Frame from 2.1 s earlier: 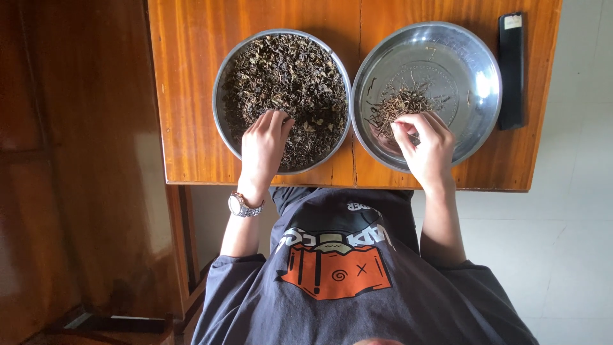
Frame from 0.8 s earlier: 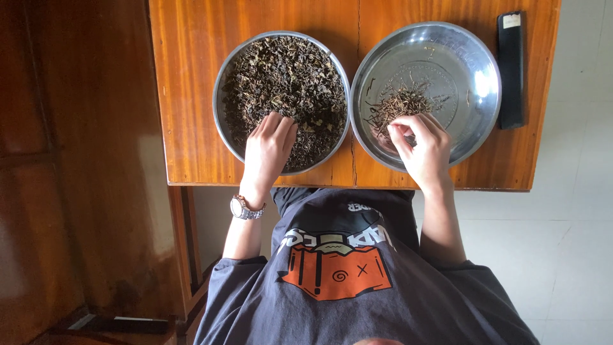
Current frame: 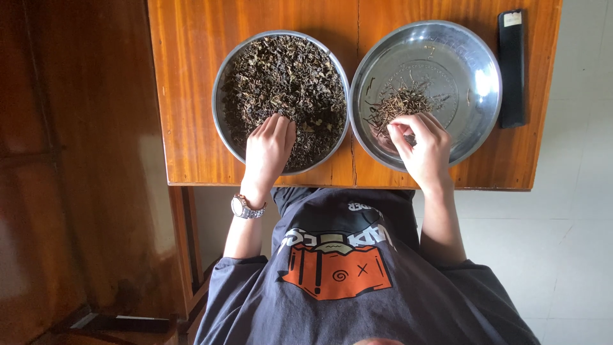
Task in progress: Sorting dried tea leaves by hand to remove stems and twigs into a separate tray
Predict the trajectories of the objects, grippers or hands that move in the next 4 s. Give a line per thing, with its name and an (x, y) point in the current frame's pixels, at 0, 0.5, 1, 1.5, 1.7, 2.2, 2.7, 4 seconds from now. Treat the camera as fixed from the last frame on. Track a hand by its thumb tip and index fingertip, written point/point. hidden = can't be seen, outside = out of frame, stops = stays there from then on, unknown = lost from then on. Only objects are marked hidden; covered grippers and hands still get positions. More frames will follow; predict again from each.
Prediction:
thin brown tea stem: hidden hidden hidden (318, 130) (340, 142) (349, 136) hidden hidden
left hand: (292, 123)/(288, 131) (296, 126)/(292, 131) (289, 120)/(283, 136) (314, 133)/(313, 135) (335, 147)/(333, 147) (296, 135)/(297, 130) (325, 126)/(314, 116) (310, 125)/(304, 125)
right hand: (392, 124)/(393, 123) (392, 124)/(392, 125) (391, 124)/(392, 126) (370, 129)/(370, 129) (345, 147)/(344, 146) (356, 136)/(353, 135) (378, 137)/(376, 137) (385, 146)/(383, 142)

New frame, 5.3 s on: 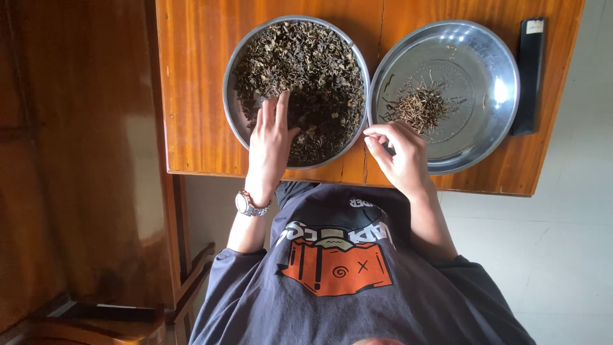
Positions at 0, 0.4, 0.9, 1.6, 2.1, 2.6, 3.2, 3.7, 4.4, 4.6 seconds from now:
thin brown tea stem: hidden hidden hidden (306, 105) (314, 118) (318, 120) (379, 115) hidden hidden hidden
left hand: (297, 130)/(284, 89) (301, 116)/(292, 91) (302, 109)/(298, 99) (305, 108)/(305, 97) (312, 125)/(315, 118) (309, 124)/(311, 118) (318, 132)/(321, 133) (215, 120)/(229, 110) (280, 135)/(276, 110) (282, 114)/(279, 107)
right hand: (369, 137)/(367, 132) (380, 136)/(377, 132) (387, 140)/(385, 135) (370, 130)/(371, 126) (316, 119)/(317, 115) (325, 114)/(322, 116) (387, 110)/(386, 114) (431, 115)/(435, 129) (431, 119)/(423, 118) (429, 119)/(421, 119)

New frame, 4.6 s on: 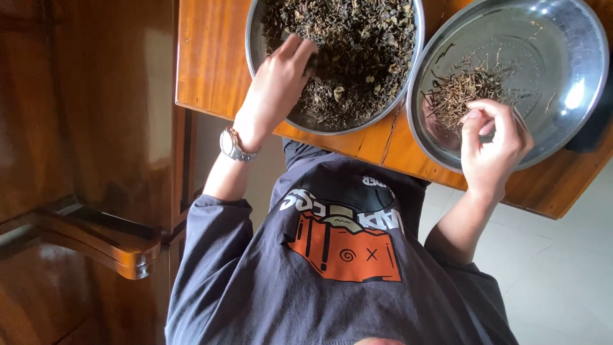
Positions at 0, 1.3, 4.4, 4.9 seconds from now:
left hand: (313, 64)/(312, 55) (315, 73)/(306, 71) (335, 58)/(335, 57) (339, 53)/(338, 55)
right hand: (482, 108)/(472, 106) (465, 102)/(458, 103) unknown

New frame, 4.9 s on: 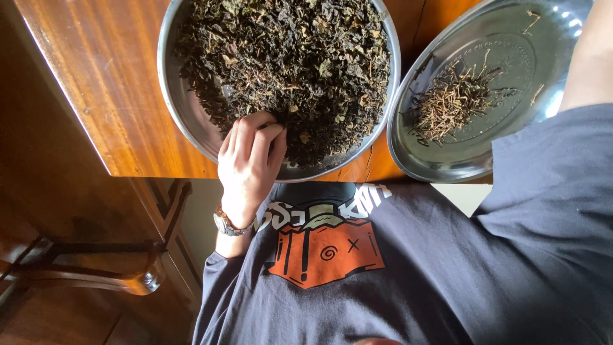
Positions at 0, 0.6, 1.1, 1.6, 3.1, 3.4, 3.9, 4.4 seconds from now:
thin brown tea stem: hidden hidden (297, 179) (371, 168) hidden hidden hidden hidden
left hand: (280, 127)/(279, 132) (262, 147)/(266, 146) (291, 177)/(287, 180) (256, 144)/(254, 151) (218, 135)/(226, 134) (228, 137)/(230, 146) (249, 132)/(250, 137) (307, 156)/(307, 161)

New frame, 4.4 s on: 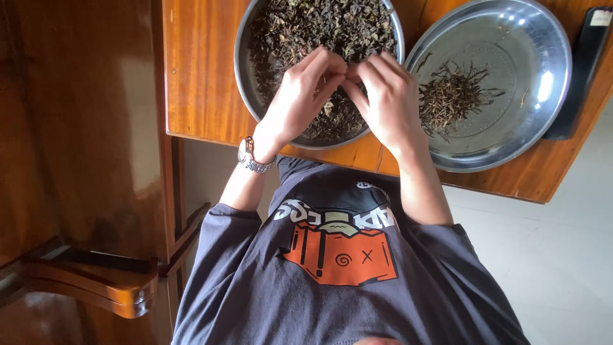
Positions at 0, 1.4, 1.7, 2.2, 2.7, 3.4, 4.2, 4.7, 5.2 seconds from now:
thin brown tea stem: hidden hidden hidden (319, 84) (322, 87) (346, 99) (332, 96) (335, 102) (394, 98)
left hand: (339, 76)/(339, 73) (290, 64)/(308, 55) (292, 71)/(306, 64) (304, 97)/(319, 90) (312, 98)/(319, 97) (320, 99)/(321, 96) (326, 99)/(326, 89) (329, 105)/(335, 95) (296, 76)/(300, 71)
right hand: (343, 79)/(355, 75) (435, 118)/(442, 119) (410, 111)/(413, 107) (324, 88)/(328, 86) (326, 89)/(329, 89) (354, 98)/(352, 99) (338, 94)/(337, 92) (339, 99)/(336, 100) (404, 96)/(405, 98)

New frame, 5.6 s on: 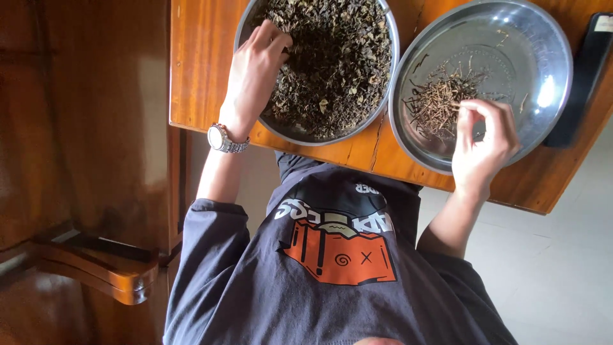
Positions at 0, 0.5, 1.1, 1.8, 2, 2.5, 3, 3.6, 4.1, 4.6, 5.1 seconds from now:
thin brown tea stem: hidden (283, 56) (288, 71) (328, 100) (334, 103) (342, 105) (407, 97) hidden hidden hidden hidden
left hand: (284, 52)/(285, 44) (285, 54)/(284, 53) (293, 71)/(293, 72) (323, 104)/(325, 102) (329, 105)/(330, 106) (336, 107)/(336, 108) (276, 102)/(266, 95) (291, 115)/(276, 90) (276, 71)/(275, 66) (299, 87)/(293, 83) (286, 80)/(286, 85)
right hand: (471, 102)/(466, 103) (457, 109)/(458, 107) (387, 104)/(386, 101) (336, 104)/(334, 97) (339, 106)/(338, 103) (346, 106)/(346, 106) (414, 96)/(415, 99) (447, 107)/(454, 114) (448, 110)/(450, 113) stops

